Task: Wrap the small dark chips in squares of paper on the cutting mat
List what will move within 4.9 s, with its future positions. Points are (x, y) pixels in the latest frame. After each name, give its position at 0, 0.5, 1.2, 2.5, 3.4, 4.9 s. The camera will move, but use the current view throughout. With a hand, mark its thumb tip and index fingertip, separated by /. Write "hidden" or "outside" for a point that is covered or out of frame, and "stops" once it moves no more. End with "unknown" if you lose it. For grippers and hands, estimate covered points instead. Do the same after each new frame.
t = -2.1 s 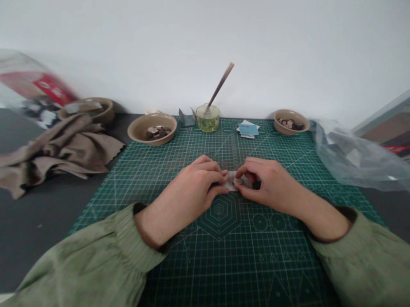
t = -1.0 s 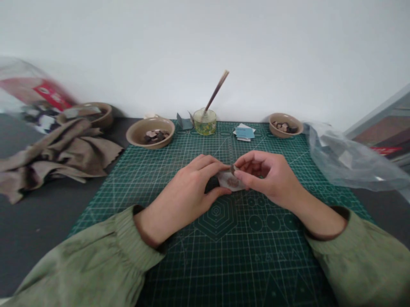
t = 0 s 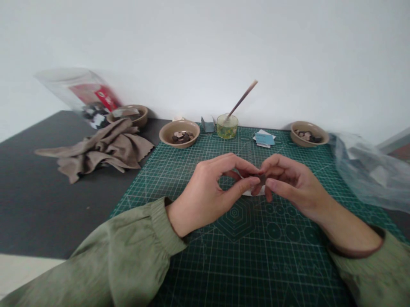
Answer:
small dark chip: (262, 179) (263, 180) (264, 181) (247, 183) stops
small rectangle of sandpaper: (252, 190) (252, 190) (252, 190) (249, 185) stops
left hand: (259, 182)/(260, 176) (262, 191)/(264, 173) (260, 192)/(265, 175) (244, 191)/(247, 181) (244, 189)/(248, 181) (242, 186)/(246, 183)
right hand: (263, 183)/(260, 177) (269, 184)/(264, 175) (269, 185)/(264, 176) (253, 187)/(250, 182) stops

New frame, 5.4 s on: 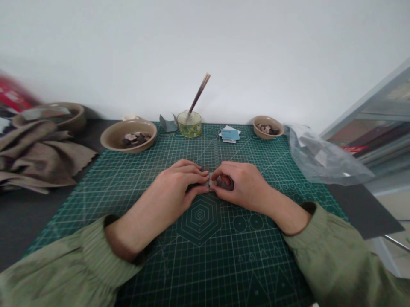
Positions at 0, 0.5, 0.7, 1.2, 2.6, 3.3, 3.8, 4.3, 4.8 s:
small dark chip: (211, 182) (217, 180) (213, 182) (214, 180) (216, 184) (220, 182) (214, 185) (219, 168) (219, 176)
left hand: (209, 187)/(214, 181) (208, 187)/(213, 181) (208, 187)/(213, 182) (208, 187)/(212, 182) (211, 188)/(213, 184) (213, 189)/(212, 186) (212, 189)/(213, 185) (217, 186)/(216, 164) (216, 183)/(215, 175)
right hand: (217, 186)/(217, 182) (219, 184)/(218, 180) (218, 186)/(217, 181) (218, 184)/(218, 180) (220, 187)/(219, 182) (219, 184)/(220, 181) (219, 187)/(219, 184) (219, 174)/(221, 169) (221, 183)/(221, 173)

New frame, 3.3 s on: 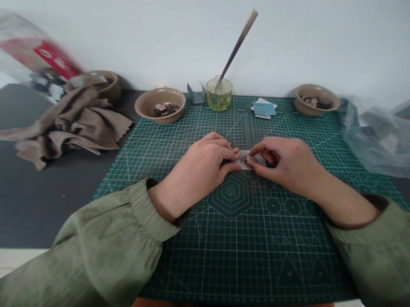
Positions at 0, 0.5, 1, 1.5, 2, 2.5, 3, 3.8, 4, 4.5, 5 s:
small dark chip: (249, 159) (241, 161) (254, 141) (258, 148) (261, 151) (267, 137) (303, 100) (296, 105) (292, 108) (287, 111) (284, 113)
small rectangle of sandpaper: (245, 159) (240, 159) (246, 156) (246, 156) (246, 156) (246, 156) (266, 132) (252, 135) (255, 142) stops
left hand: (241, 165)/(240, 161) (240, 165)/(241, 160) (249, 161)/(250, 136) (255, 156)/(255, 146) (257, 162)/(260, 142) (258, 175)/(256, 134) (245, 128)/(253, 135) (233, 118)/(248, 143) (237, 120)/(251, 150) (240, 122)/(252, 155) (241, 123)/(251, 153)
right hand: (247, 161)/(249, 157) (247, 163)/(247, 160) (254, 147)/(254, 142) (260, 156)/(259, 146) (266, 157)/(263, 144) (271, 142)/(268, 133) (309, 98)/(304, 101) (301, 103)/(290, 105) (298, 105)/(289, 106) (290, 110)/(283, 110) (288, 112)/(279, 112)

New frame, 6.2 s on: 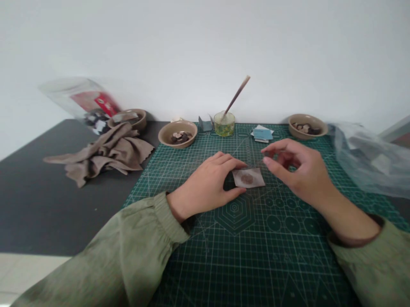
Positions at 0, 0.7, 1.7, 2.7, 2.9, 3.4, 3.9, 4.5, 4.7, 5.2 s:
small dark chip: (264, 155) (248, 178) (246, 176) (244, 175) (251, 176) (245, 177) (245, 178) (248, 175) (247, 178) (242, 175)
left hand: (243, 190)/(247, 170) (240, 186)/(245, 173) (242, 185)/(245, 174) (242, 182)/(245, 174) (242, 182)/(244, 176) (242, 183)/(244, 178) (244, 185)/(245, 179) (242, 182)/(246, 177) (241, 181)/(242, 179) (240, 182)/(239, 181)
right hand: (264, 160)/(264, 154) (251, 179)/(251, 177) (250, 178)/(250, 176) (250, 180)/(251, 178) (252, 180)/(252, 176) (251, 182)/(251, 178) (248, 183)/(252, 180) (251, 180)/(253, 178) (250, 180)/(250, 178) (248, 180)/(249, 176)

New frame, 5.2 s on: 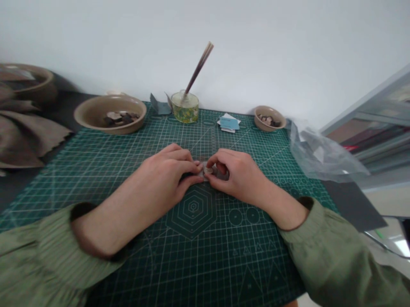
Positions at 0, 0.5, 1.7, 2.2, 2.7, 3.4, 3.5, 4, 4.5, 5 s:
small dark chip: (206, 170) (213, 170) (213, 174) (207, 172) (213, 170) (206, 171) (211, 175) (218, 155) (217, 165) (221, 169)
left hand: (203, 178)/(202, 177) (201, 178)/(203, 176) (202, 180)/(202, 178) (203, 180)/(202, 179) (203, 180)/(202, 180) (203, 180)/(202, 180) (203, 179)/(202, 179) (211, 176)/(213, 151) (214, 175)/(217, 164) (215, 181)/(222, 161)
right hand: (212, 175)/(213, 171) (213, 175)/(214, 171) (214, 176)/(214, 174) (214, 175)/(214, 173) (214, 174)/(215, 172) (213, 176)/(214, 173) (213, 177)/(213, 174) (219, 159)/(221, 155) (220, 171)/(221, 161) (226, 174)/(225, 164)

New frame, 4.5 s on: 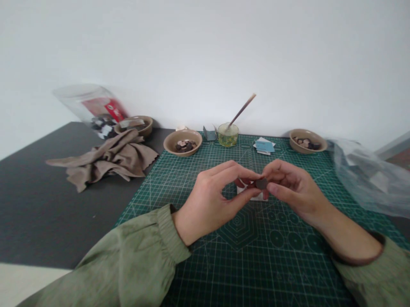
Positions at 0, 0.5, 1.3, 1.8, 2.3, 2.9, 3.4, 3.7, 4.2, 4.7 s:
small dark chip: (261, 183) (266, 187) (268, 187) (271, 168) (249, 187) (255, 179) (264, 172) (263, 182) (265, 186) (266, 186)
left hand: (260, 191)/(262, 182) (262, 196)/(268, 181) (262, 199)/(269, 181) (250, 197)/(257, 170) (246, 200)/(247, 183) (246, 197)/(248, 183) (252, 200)/(253, 171) (256, 188)/(260, 175) (261, 195)/(263, 181) (259, 196)/(263, 182)
right hand: (265, 188)/(263, 180) (271, 191)/(267, 182) (272, 191)/(267, 183) (276, 169)/(267, 162) (253, 193)/(253, 187) (256, 184)/(258, 178) (263, 175)/(262, 172) (266, 188)/(261, 178) (269, 193)/(263, 182) (271, 194)/(264, 182)

